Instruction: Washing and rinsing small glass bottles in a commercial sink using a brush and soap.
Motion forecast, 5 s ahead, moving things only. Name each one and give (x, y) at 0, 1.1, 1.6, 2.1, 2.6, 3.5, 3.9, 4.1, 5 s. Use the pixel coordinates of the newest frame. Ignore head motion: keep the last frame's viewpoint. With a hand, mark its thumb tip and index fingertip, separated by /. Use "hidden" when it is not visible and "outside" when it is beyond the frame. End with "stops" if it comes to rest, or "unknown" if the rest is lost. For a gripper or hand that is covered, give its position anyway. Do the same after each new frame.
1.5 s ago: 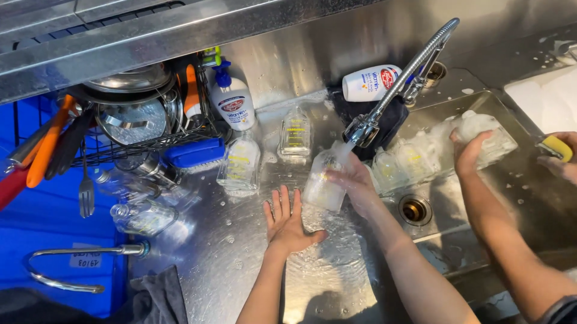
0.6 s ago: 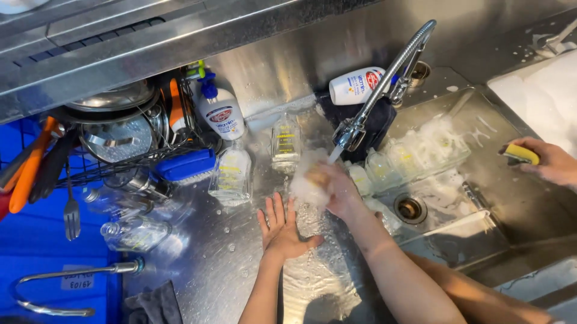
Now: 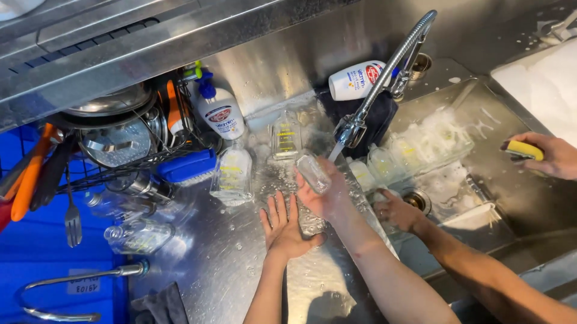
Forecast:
clear glass flask bottle with yellow lettering: (313, 173) (319, 175) (326, 180) (321, 181) (317, 186) (305, 141) (308, 140) (308, 139) (287, 131)
clear glass flask bottle with yellow lettering: (232, 173) (232, 173) (232, 173) (232, 173) (232, 173) (232, 173) (232, 173) (232, 173) (239, 161)
left hand: (324, 240)/(293, 195) (327, 229)/(289, 187) (328, 190)/(314, 182) (327, 231)/(292, 190) (334, 249)/(295, 194) (333, 249)/(293, 191) (334, 249)/(294, 192) (335, 248)/(294, 191) (257, 182)/(224, 157)
right hand: (315, 159)/(309, 167) (316, 173)/(326, 150) (331, 170)/(329, 152) (317, 186)/(327, 160) (328, 170)/(338, 152) (315, 151)/(298, 159) (316, 141)/(299, 152) (318, 143)/(300, 153) (288, 120)/(315, 108)

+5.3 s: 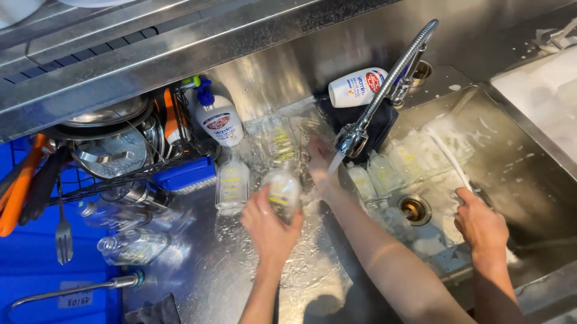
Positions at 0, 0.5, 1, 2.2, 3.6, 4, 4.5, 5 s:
clear glass flask bottle with yellow lettering: (282, 192) (319, 191) (322, 189) (316, 202) (321, 196) (322, 192) (318, 192) (312, 200)
left hand: (297, 212)/(266, 185) (326, 252)/(279, 199) (323, 247)/(287, 203) (317, 241)/(288, 203) (318, 242)/(289, 204) (316, 242)/(289, 204) (316, 235)/(289, 203) (318, 236)/(289, 203)
right hand: (309, 141)/(311, 140) (313, 193)/(331, 180) (320, 181)/(329, 166) (321, 181)/(310, 192) (313, 193)/(326, 171) (319, 189)/(328, 168) (322, 170)/(317, 169) (307, 170)/(310, 179)

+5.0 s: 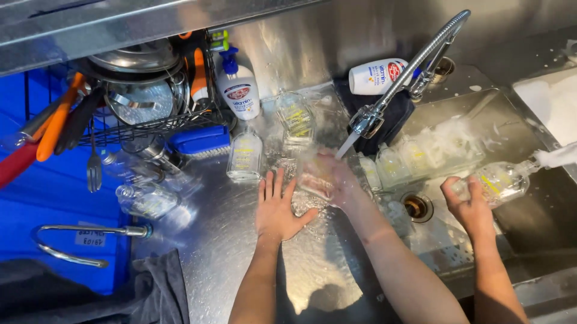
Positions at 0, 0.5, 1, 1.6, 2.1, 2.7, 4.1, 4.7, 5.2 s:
clear glass flask bottle with yellow lettering: (318, 175) (315, 184) (305, 158) (335, 156) (337, 157) (319, 174) (316, 155) (328, 157) (333, 156)
left hand: (320, 210)/(295, 177) (313, 161)/(314, 157) (305, 146)/(310, 152) (347, 172)/(335, 140) (349, 171)/(337, 139) (313, 153)/(307, 149) (304, 152)/(323, 159) (343, 166)/(314, 131) (339, 168)/(332, 147)
right hand: (318, 145)/(319, 154) (332, 146)/(321, 158) (324, 173)/(319, 179) (357, 156)/(343, 162) (345, 177)/(346, 169) (342, 171)/(347, 156) (340, 166)/(346, 156) (337, 172)/(348, 158) (341, 173)/(349, 164)

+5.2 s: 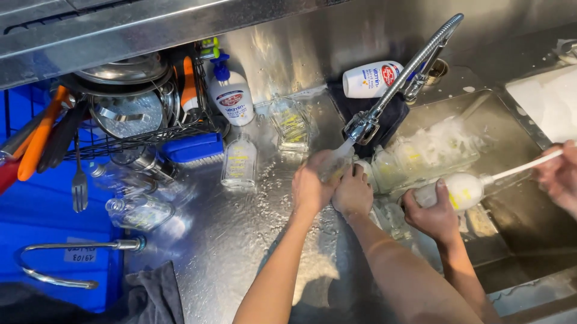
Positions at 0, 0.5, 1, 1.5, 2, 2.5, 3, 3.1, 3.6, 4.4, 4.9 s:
clear glass flask bottle with yellow lettering: (331, 165) (333, 161) (325, 176) (288, 179) (244, 148) stops
clear glass flask bottle with yellow lettering: (239, 162) (239, 162) (239, 162) (243, 147) (282, 162) (327, 172) (330, 173) (330, 173) (324, 177) (311, 171) (317, 162)
left hand: (338, 176)/(329, 154) (338, 175)/(328, 149) (289, 156)/(286, 152) (251, 154)/(235, 140) (293, 174)/(276, 151) (321, 223)/(284, 179) (328, 234)/(276, 180) (329, 233)/(276, 179) (330, 233)/(277, 179) (324, 232)/(275, 178) (323, 230)/(273, 178)
right hand: (339, 180)/(347, 170) (339, 177)/(346, 171) (317, 182)/(338, 153) (288, 176)/(292, 173) (284, 163)/(287, 161) (326, 162)/(326, 161) (319, 175)/(333, 158) (319, 175)/(333, 157) (319, 177)/(331, 157) (319, 154)/(317, 156) (324, 152)/(320, 154)

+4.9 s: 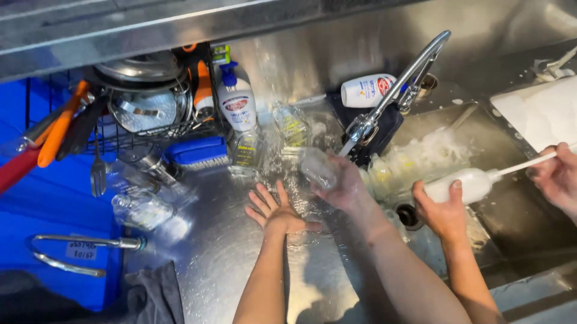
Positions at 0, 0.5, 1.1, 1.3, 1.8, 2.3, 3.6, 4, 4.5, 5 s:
clear glass flask bottle with yellow lettering: (318, 168) (326, 149) (325, 171) (326, 172) (328, 183) (331, 180) (321, 178) (324, 187) (328, 167) (328, 156)
left hand: (324, 234)/(275, 184) (323, 235)/(274, 185) (325, 235)/(274, 186) (325, 238)/(274, 186) (327, 239)/(276, 186) (329, 238)/(277, 186) (328, 233)/(279, 186) (323, 223)/(284, 187) (336, 175)/(315, 165) (341, 167)/(315, 143)
right hand: (325, 159)/(320, 162) (341, 152)/(319, 166) (325, 170)/(332, 156) (317, 175)/(330, 158) (327, 175)/(335, 158) (328, 175)/(336, 156) (323, 160)/(318, 161) (327, 166)/(326, 161) (346, 183)/(343, 175) (332, 199)/(329, 197)

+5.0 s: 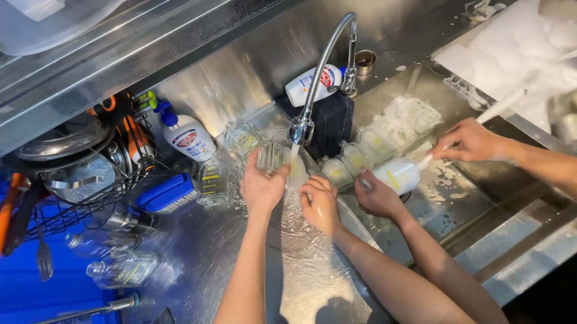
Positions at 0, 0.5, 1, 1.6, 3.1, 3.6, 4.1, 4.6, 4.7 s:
clear glass flask bottle with yellow lettering: (213, 181) (213, 181) (213, 181) (213, 181) (237, 201) stops
clear glass flask bottle with yellow lettering: (273, 159) (273, 154) (288, 180) (294, 178) (286, 176) (286, 154) (283, 172) (287, 181) (289, 178)
left hand: (287, 166)/(261, 150) (285, 162)/(259, 141) (275, 202)/(262, 197) (292, 225)/(266, 203) (262, 213)/(232, 207) stops
right hand: (302, 195)/(300, 193) (300, 191)/(297, 191) (282, 175)/(294, 158) (292, 181)/(295, 163) (284, 162)/(281, 168) (292, 169)/(277, 179) (281, 165)/(285, 149) (281, 186)/(285, 164) (282, 184)/(285, 161)

